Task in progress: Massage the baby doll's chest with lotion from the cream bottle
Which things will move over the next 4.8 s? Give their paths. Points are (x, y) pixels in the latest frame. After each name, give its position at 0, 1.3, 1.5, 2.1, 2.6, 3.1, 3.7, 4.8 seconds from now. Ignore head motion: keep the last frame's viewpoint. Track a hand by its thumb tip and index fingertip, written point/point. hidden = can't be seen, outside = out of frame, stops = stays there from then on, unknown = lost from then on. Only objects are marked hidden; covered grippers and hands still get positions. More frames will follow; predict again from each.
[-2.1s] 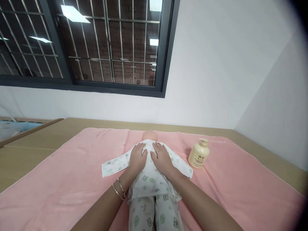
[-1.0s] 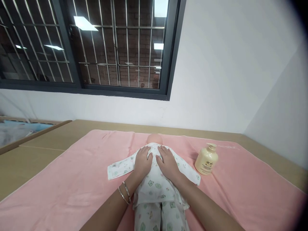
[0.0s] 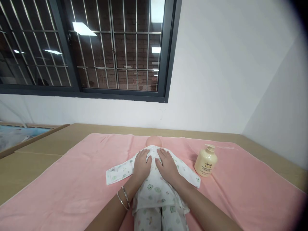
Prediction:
baby doll in white patterned pajamas: (156, 187) (157, 188) (156, 188) (156, 189) (156, 188) (156, 188) (157, 188) (152, 180)

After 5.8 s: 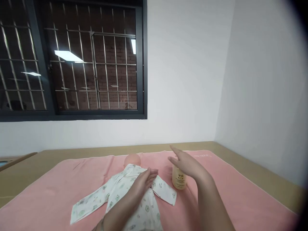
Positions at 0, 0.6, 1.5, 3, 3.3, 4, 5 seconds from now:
baby doll in white patterned pajamas: (134, 204) (134, 204) (134, 204) (134, 204) (134, 204) (134, 212) (133, 213)
left hand: (149, 167)/(157, 170) (157, 157)/(168, 161) (120, 170)/(134, 161) unknown
right hand: (171, 157)/(171, 147) (179, 155)/(178, 160) (104, 185)/(103, 164) outside (103, 211)/(102, 177) (129, 180)/(129, 169) (126, 189)/(121, 177)

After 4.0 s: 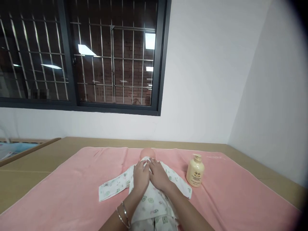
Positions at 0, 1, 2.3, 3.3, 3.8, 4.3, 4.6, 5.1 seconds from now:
left hand: (146, 163)/(147, 161) (140, 165)/(143, 162) (143, 167)/(145, 163) (145, 169)/(146, 163) stops
right hand: (148, 169)/(147, 160) (146, 176)/(141, 166) (151, 170)/(153, 162) (152, 171)/(150, 164) (153, 172)/(150, 167) (153, 172)/(150, 164) (155, 170)/(152, 163) (154, 170)/(151, 161)

